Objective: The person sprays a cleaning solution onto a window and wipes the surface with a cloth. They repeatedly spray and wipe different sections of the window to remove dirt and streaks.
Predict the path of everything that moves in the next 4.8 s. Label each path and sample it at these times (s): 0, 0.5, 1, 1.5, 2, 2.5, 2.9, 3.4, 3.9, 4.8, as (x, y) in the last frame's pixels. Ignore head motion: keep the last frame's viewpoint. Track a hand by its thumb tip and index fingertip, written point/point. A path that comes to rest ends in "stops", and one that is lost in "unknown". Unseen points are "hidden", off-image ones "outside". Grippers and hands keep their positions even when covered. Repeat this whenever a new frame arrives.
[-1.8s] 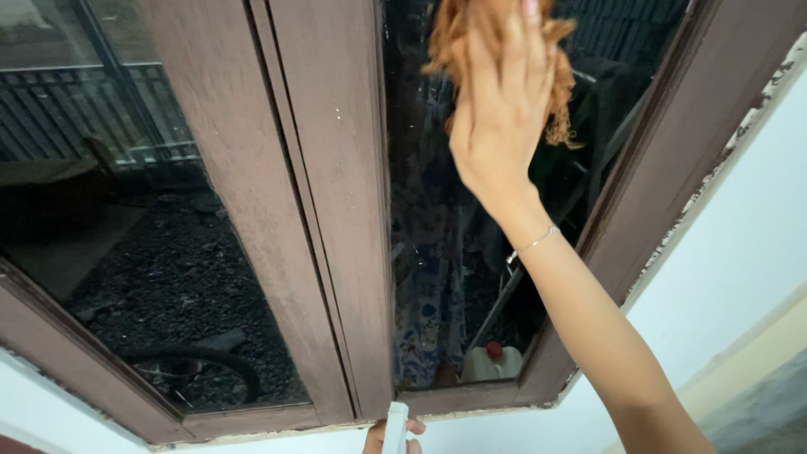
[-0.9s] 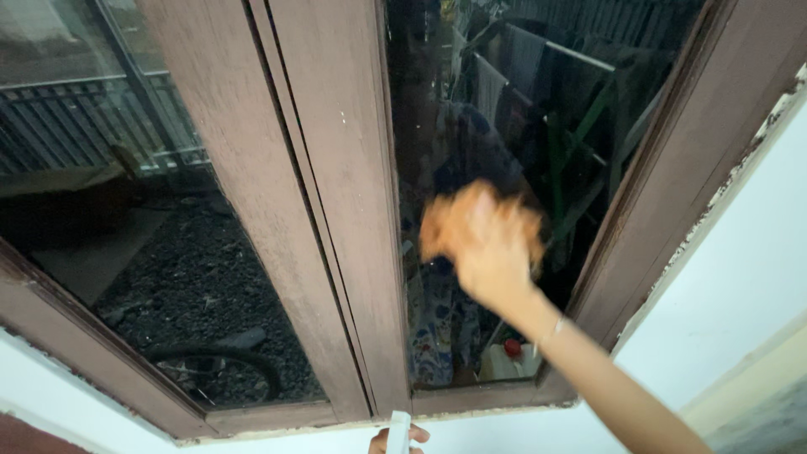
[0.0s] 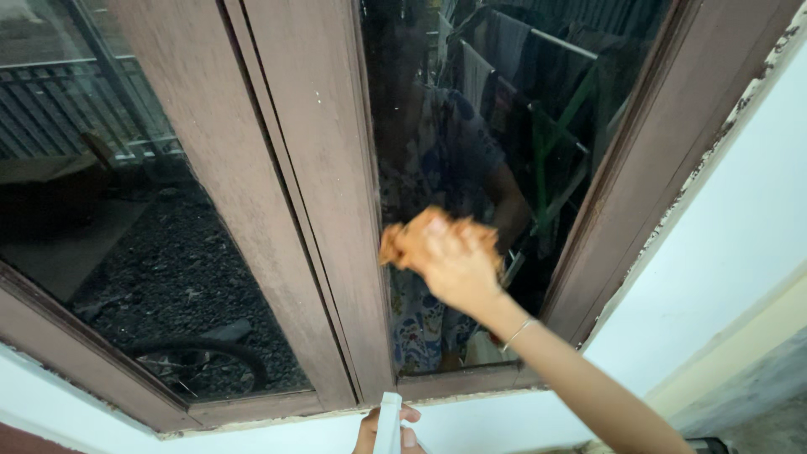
orange cleaning cloth: (438, 245) (520, 151) (519, 239) (578, 169) (462, 285) (469, 172) (442, 292) (517, 242) (413, 260) (441, 273)
left hand: (409, 427)/(399, 418) (402, 425)/(398, 422) (401, 434)/(400, 420) (401, 423)/(406, 419) (418, 420)/(407, 407) (416, 418)/(409, 402) (413, 426)/(406, 406) (405, 432)/(396, 411) (406, 429)/(398, 409) (405, 437)/(398, 423)
right hand: (422, 259)/(413, 235) (490, 183)/(502, 145) (499, 246)/(514, 221) (549, 187)/(572, 156) (447, 300)/(449, 280) (448, 205)/(450, 171) (430, 311)/(423, 296) (494, 245)/(508, 224) (394, 280)/(394, 260) (423, 283)/(432, 264)

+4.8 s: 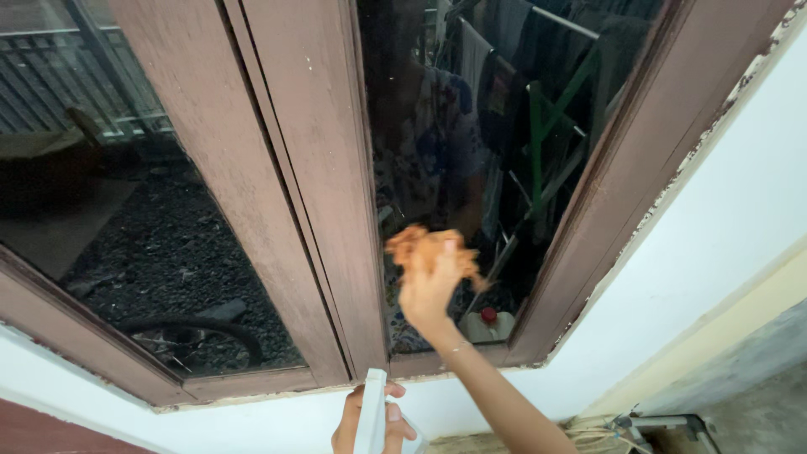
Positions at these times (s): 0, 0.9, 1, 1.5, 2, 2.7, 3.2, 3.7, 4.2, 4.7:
orange cleaning cloth: (432, 255) (430, 239) (440, 199) (416, 293) (497, 281) (475, 290) (465, 292) (470, 284) (511, 236) (564, 122)
white spray bottle: (373, 414) (363, 428) (361, 423) (348, 410) (339, 403) (362, 396) (360, 401) (364, 408) (378, 410) (397, 410)
left hand: (396, 417)/(389, 403) (382, 419)/(378, 407) (381, 413)/(377, 402) (369, 403)/(365, 395) (359, 397)/(355, 388) (382, 392)/(379, 386) (382, 407)/(373, 391) (388, 416)/(378, 397) (400, 419)/(393, 401) (420, 415)/(413, 404)
right hand: (415, 265)/(423, 246) (409, 256)/(418, 232) (418, 224)/(427, 196) (399, 306)/(402, 290) (474, 282)/(497, 273) (457, 298)/(464, 286) (447, 295)/(477, 285) (452, 296)/(461, 281) (492, 244)/(504, 221) (534, 144)/(555, 107)

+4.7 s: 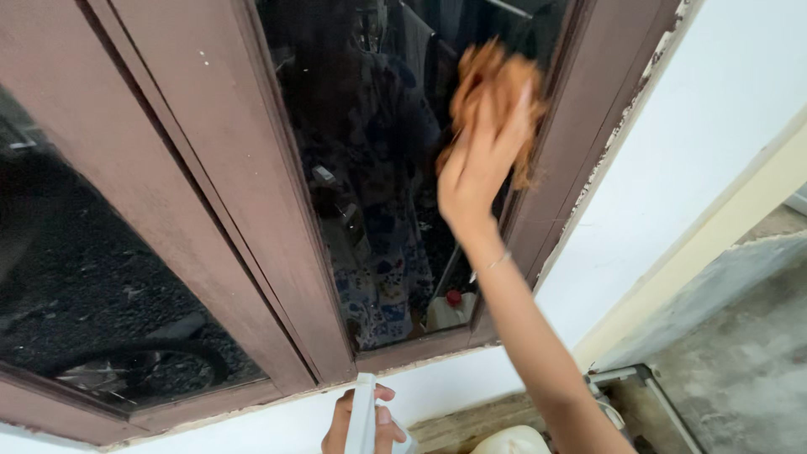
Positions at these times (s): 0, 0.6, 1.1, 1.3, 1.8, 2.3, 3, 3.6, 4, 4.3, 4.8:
orange cleaning cloth: (497, 103) (435, 207) (473, 203) (456, 254) (508, 59) (453, 260) (460, 72) (454, 217) (516, 3) (474, 115) (426, 210)
white spray bottle: (363, 416) (379, 420) (380, 426) (373, 431) (385, 433) (390, 437) (398, 418) (390, 412) (383, 412) (386, 412) (384, 419)
left hand: (387, 416)/(380, 407) (403, 420)/(395, 408) (404, 431)/(392, 405) (389, 423)/(384, 406) (408, 434)/(400, 420) (412, 435)/(408, 425) (413, 415)/(411, 406) (404, 411)/(402, 402) (403, 412)/(397, 401) (404, 410)/(400, 403) (401, 416)/(399, 407)
right hand: (469, 128)/(486, 88) (451, 232)/(442, 193) (449, 224)/(469, 201) (437, 264)/(450, 246) (483, 105)/(504, 65) (440, 272)/(447, 258) (445, 121)/(442, 74) (436, 239)/(441, 215) (502, 22)/outside (456, 153)/(460, 118) (421, 230)/(410, 206)

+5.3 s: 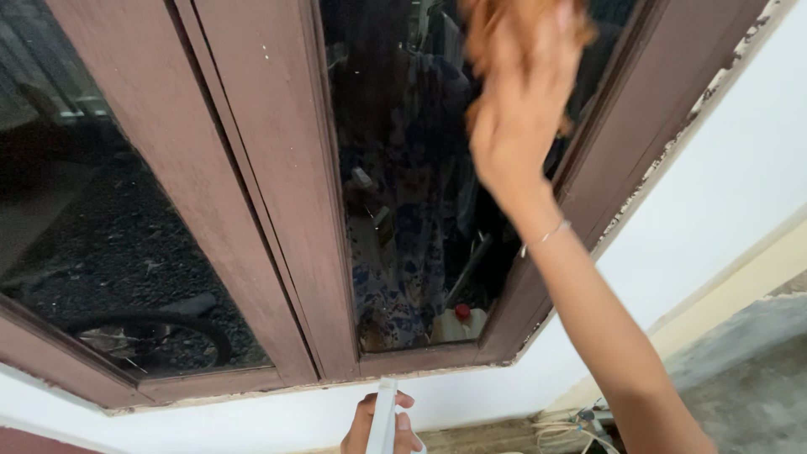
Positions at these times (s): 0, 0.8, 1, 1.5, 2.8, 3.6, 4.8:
orange cleaning cloth: (523, 32) (444, 231) (500, 119) (413, 133) (388, 206) (402, 14) (405, 21)
white spray bottle: (383, 419) (381, 419) (382, 419) (387, 417) (378, 405) (375, 408) (368, 399)
left hand: (404, 427)/(398, 407) (399, 414)/(396, 407) (397, 412)/(398, 407) (404, 419)/(400, 407) (396, 408)/(391, 402) (391, 406)/(384, 400) (385, 402)/(382, 399)
right hand: (497, 77)/(502, 24) (440, 251)/(425, 234) (486, 147)/(478, 112) (405, 172)/(388, 137) (381, 238)/(362, 213) (394, 77)/(370, 15) (379, 82)/(382, 18)

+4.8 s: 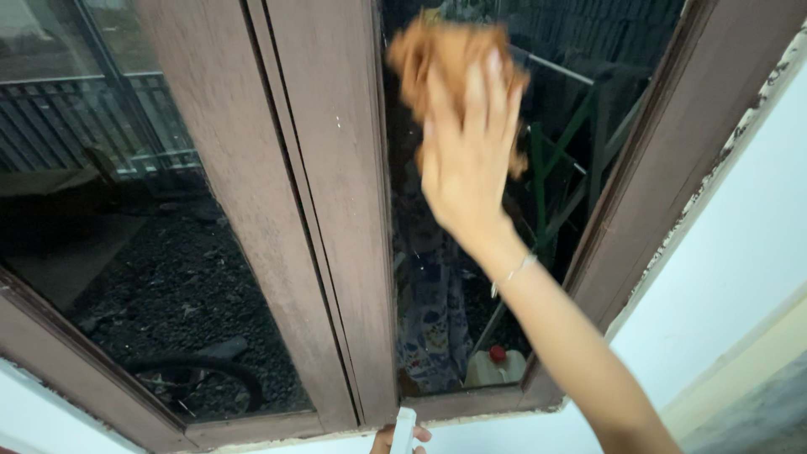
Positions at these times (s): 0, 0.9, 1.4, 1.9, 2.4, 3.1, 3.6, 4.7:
orange cleaning cloth: (456, 76) (451, 216) (450, 215) (461, 320) (554, 154) (459, 329) (575, 149) (524, 261)
white spray bottle: (403, 433) (406, 435) (403, 439) (395, 444) (404, 436) (422, 427) (441, 430) (432, 446)
left hand: (421, 436)/(418, 433) (423, 441)/(415, 432) (420, 446)/(414, 440) (416, 447)/(406, 436) (421, 441)/(424, 430) (438, 433)/(433, 422) (456, 436)/(448, 430) (456, 453)/(444, 447)
right hand: (431, 126)/(436, 74) (438, 247)/(430, 212) (435, 242)/(435, 217) (451, 336)/(448, 321) (525, 181)/(540, 145) (451, 346)/(444, 333) (551, 166)/(555, 139) (498, 278)/(516, 260)

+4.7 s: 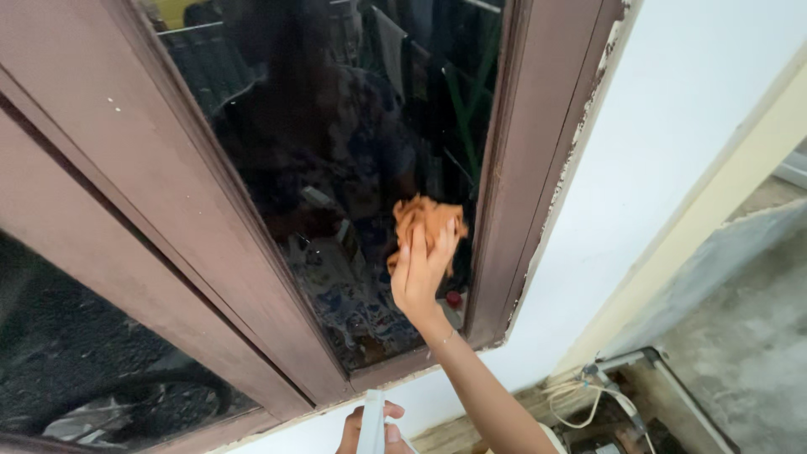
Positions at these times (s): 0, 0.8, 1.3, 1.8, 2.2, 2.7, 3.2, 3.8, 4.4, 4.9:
orange cleaning cloth: (429, 227) (437, 319) (426, 279) (437, 315) (419, 262) (440, 153) (416, 269) (393, 89) (422, 169) (409, 59)
white spray bottle: (372, 424) (330, 399) (350, 405) (349, 403) (357, 401) (364, 408) (367, 410) (378, 420) stops
left hand: (395, 425)/(385, 422) (354, 410)/(354, 403) (366, 409)/(368, 400) (368, 409)/(375, 407) (373, 410)/(372, 400) (382, 418)/(382, 403) (391, 421)/(396, 410) (399, 425)/(400, 418) (408, 428)/(407, 415) (406, 427)/(396, 419)
right hand: (406, 250)/(420, 227) (424, 324)/(449, 313) (408, 289)/(432, 272) (423, 315)/(447, 306) (401, 275)/(424, 247) (417, 188)/(430, 151) (401, 284)/(406, 265) (378, 141)/(377, 95) (402, 204)/(409, 169) (391, 109)/(391, 56)

